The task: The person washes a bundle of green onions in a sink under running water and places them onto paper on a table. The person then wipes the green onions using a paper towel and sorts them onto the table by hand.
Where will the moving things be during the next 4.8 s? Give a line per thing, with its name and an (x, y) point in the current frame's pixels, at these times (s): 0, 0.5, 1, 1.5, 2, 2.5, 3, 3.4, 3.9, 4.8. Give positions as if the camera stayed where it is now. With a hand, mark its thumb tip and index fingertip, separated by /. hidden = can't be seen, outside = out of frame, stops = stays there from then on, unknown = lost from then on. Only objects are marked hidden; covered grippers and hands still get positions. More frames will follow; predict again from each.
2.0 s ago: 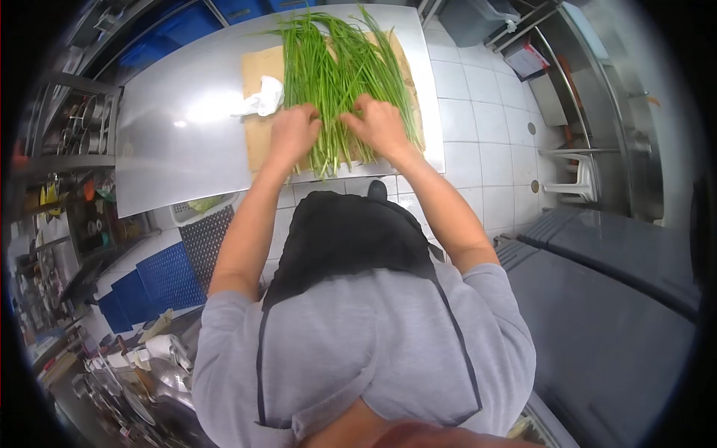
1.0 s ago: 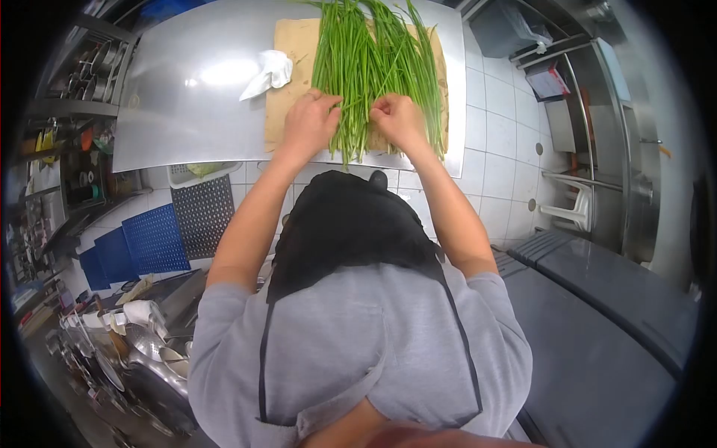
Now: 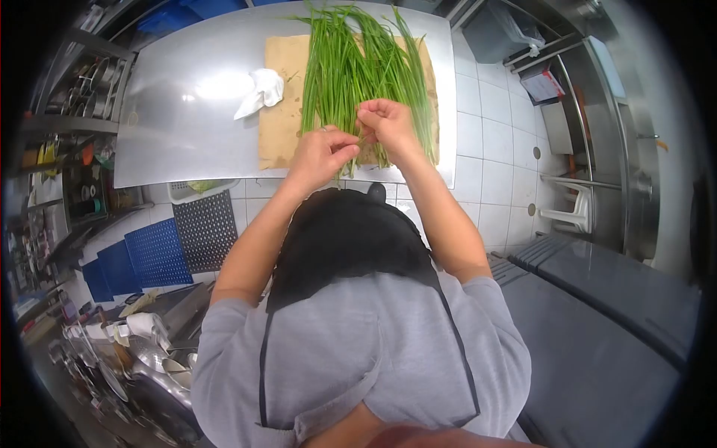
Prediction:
white paper towel: (262, 91) (267, 81) (270, 79) (277, 87) (272, 87) (272, 87) (272, 87) (272, 87) (272, 87) (284, 84)
single green onion stalk: hidden hidden hidden hidden (311, 106) (317, 105) (353, 91) (337, 94) (335, 95) (360, 85)
single green onion stalk: (358, 95) (385, 36) (374, 91) (409, 99) hidden hidden hidden hidden hidden hidden
left hand: (354, 150)/(352, 143) (272, 87)/(274, 67) (272, 87)/(264, 69) (271, 92)/(264, 81) (307, 121)/(304, 124) (312, 94)/(311, 91) (274, 47)/(276, 42) (343, 118)/(348, 122) (326, 80)/(331, 80) (279, 75)/(269, 71)
right hand: (360, 110)/(357, 111) (406, 52)/(399, 46) (380, 111)/(380, 106) (424, 116)/(420, 109) (342, 119)/(341, 113) (327, 160)/(331, 146) (380, 144)/(382, 139) (347, 138)/(345, 135) (355, 160)/(357, 160) (372, 149)/(377, 144)

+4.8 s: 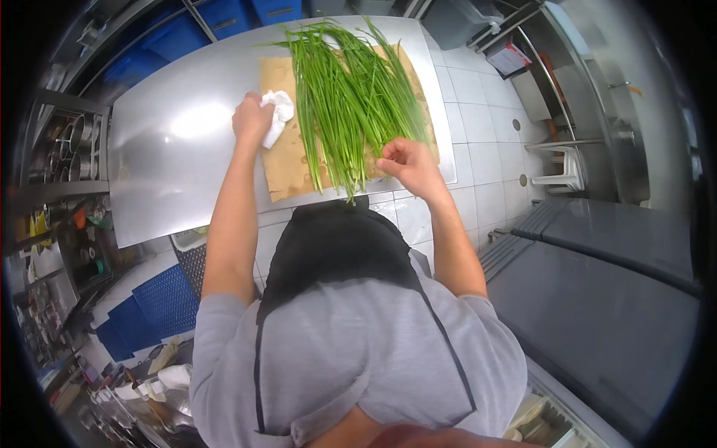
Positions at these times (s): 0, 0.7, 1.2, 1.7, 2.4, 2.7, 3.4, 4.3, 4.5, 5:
white paper towel: (277, 113) (168, 149) (164, 144) (166, 145) (148, 148) (151, 162) (167, 160) (162, 153) (173, 161) (182, 160)
single green onion stalk: (358, 103) (318, 124) (383, 98) (375, 91) (352, 87) (352, 87) (352, 87) (352, 87) (352, 87) (372, 85)
left hand: (270, 105)/(257, 102) (164, 141)/(156, 139) (163, 135)/(147, 124) (237, 133)/(231, 128) (153, 159)/(150, 155) (142, 166)/(156, 146) (153, 168)/(161, 156) (170, 154)/(174, 136) (178, 159)/(181, 145) (172, 162)/(178, 144)
right hand: (381, 163)/(384, 157) (369, 169)/(365, 160) (394, 145)/(396, 146) (395, 131)/(397, 136) (297, 131)/(289, 130) (175, 141)/(180, 142) (196, 136)/(193, 129) (189, 156)/(190, 147) (201, 160)/(203, 150) (390, 131)/(395, 131)

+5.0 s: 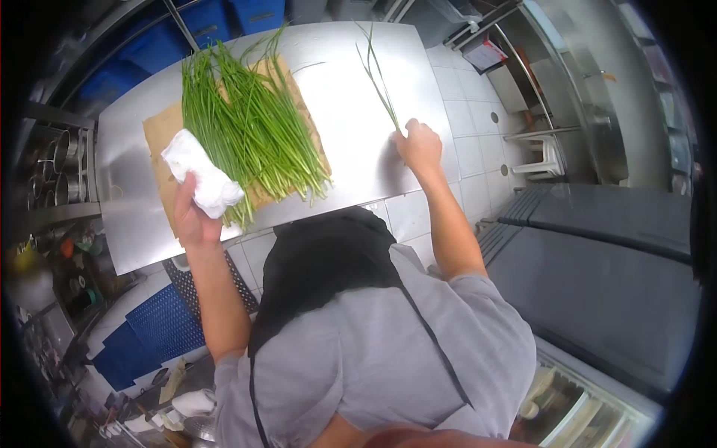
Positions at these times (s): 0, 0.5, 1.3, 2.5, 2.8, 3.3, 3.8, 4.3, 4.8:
white paper towel: (203, 172) (286, 135) (246, 152) (201, 156) (160, 163) (159, 183) (198, 182) (180, 220) (169, 258)
single green onion stalk: (382, 92) (370, 65) (244, 136) (258, 160) (320, 143) (420, 48) (386, 86) stops
left hand: (188, 176)/(191, 155) (275, 137)/(272, 130) (248, 166)/(245, 146) (189, 154)/(185, 146) (151, 162)/(151, 155) (149, 190)/(151, 177) (181, 191)/(181, 174) (166, 227)/(163, 208) (164, 267)/(157, 250)
right hand: (402, 136)/(406, 136) (378, 79)/(371, 80) (285, 151)/(291, 141) (359, 174)/(366, 167) (420, 152)/(425, 153) (432, 90)/(434, 92) (417, 129)/(419, 128) (309, 129)/(306, 130) (315, 154)/(318, 152)

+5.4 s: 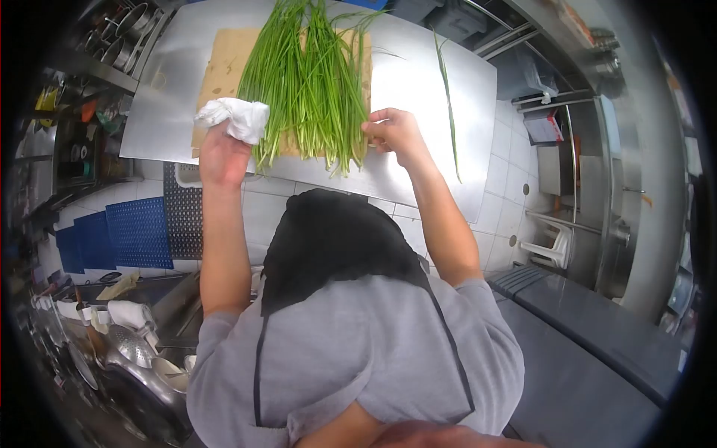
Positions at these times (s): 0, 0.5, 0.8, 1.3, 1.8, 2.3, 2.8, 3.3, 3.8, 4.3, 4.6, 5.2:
white paper towel: (235, 116) (248, 118) (255, 117) (252, 121) (267, 116) (266, 117) (304, 114) (340, 113) (346, 115) (330, 102) (213, 82) (271, 104)
single green onion stalk: (449, 106) (449, 106) (449, 106) (452, 103) (464, 113) (455, 97) (439, 98) (328, 74) (386, 96) (351, 113) (333, 109) (243, 74)
left hand: (223, 118)/(228, 101) (235, 119)/(241, 102) (242, 118)/(249, 101) (241, 121)/(248, 105) (255, 114)/(263, 98) (255, 114)/(263, 98) (295, 112)/(298, 96) (344, 113)/(345, 98) (359, 117)/(359, 104) (339, 96)/(335, 85) (210, 74)/(209, 65) (286, 105)/(289, 87)
right hand: (367, 125)/(369, 124) (370, 131)/(373, 131) (372, 134)/(374, 133) (451, 136)/(458, 137) (461, 144)/(457, 144) (454, 142)/(452, 136) (441, 130)/(439, 126) (390, 129)/(390, 119) (381, 141)/(381, 129) (382, 159)/(382, 155) (431, 160)/(427, 160) (299, 103)/(300, 99)

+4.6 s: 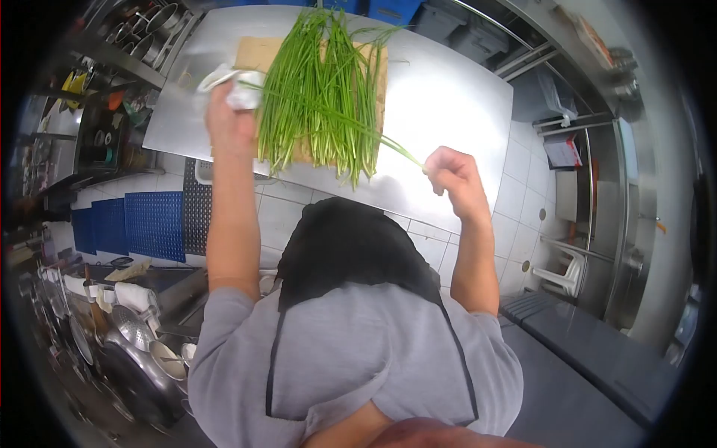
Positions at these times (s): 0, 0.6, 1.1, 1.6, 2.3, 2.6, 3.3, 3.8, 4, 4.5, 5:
white paper towel: (234, 86) (284, 111) (268, 91) (202, 88) (225, 110) (218, 123) (223, 130) (246, 117) (248, 118) (247, 129) (279, 114)
single green onion stalk: (342, 119) (247, 83) (274, 101) (475, 98) (466, 112) (445, 121) stops
single green onion stalk: hidden hidden hidden hidden hidden (370, 101) (372, 96) (385, 78) (386, 52) (339, 64) (300, 19)
left hand: (231, 79)/(231, 70) (297, 113)/(302, 96) (264, 83)/(265, 75) (200, 88)/(199, 80) (215, 110)/(220, 99) (204, 124)/(209, 109) (210, 130)/(216, 116) (235, 116)/(237, 102) (239, 115)/(240, 103) (239, 125)/(239, 114) (265, 117)/(273, 97)
right hand: (435, 173)/(430, 173) (309, 112)/(310, 107) (361, 154)/(362, 148) (518, 157)/(516, 155) (457, 154)/(459, 151) (369, 131)/(369, 129) (383, 131)/(384, 126) (432, 106)/(436, 108) (437, 79)/(440, 79) (393, 65)/(396, 66) outside

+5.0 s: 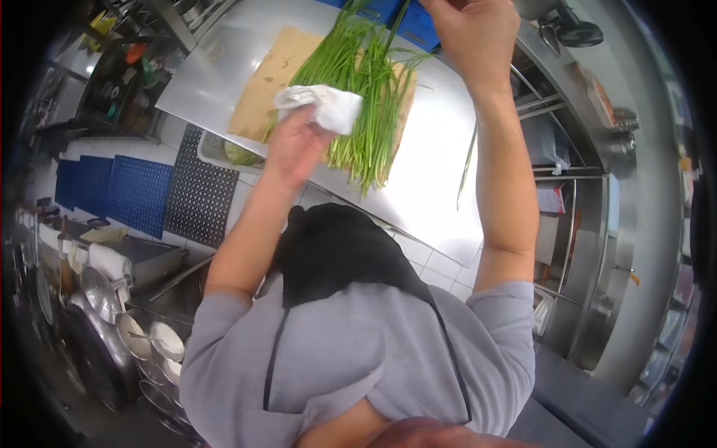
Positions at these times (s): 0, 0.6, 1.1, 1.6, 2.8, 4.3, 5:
white paper towel: (322, 106) (325, 117) (332, 125) (347, 124) (297, 86) (316, 69) (269, 68)
single green onion stalk: (392, 28) (299, 98) (300, 104) (320, 104) (479, 16) (404, 120) (553, 132)
left hand: (309, 106)/(318, 89) (339, 120)/(346, 106) (340, 127)/(350, 119) (358, 125)/(361, 114) (282, 87)/(300, 70) (319, 64)/(322, 55) (272, 63)/(282, 56)
right hand: outside (352, 128)/(360, 125) (360, 126)/(363, 124) (371, 151)/(376, 150) (529, 41)/(528, 38) (471, 177)/(476, 174) (602, 144)/(604, 143)

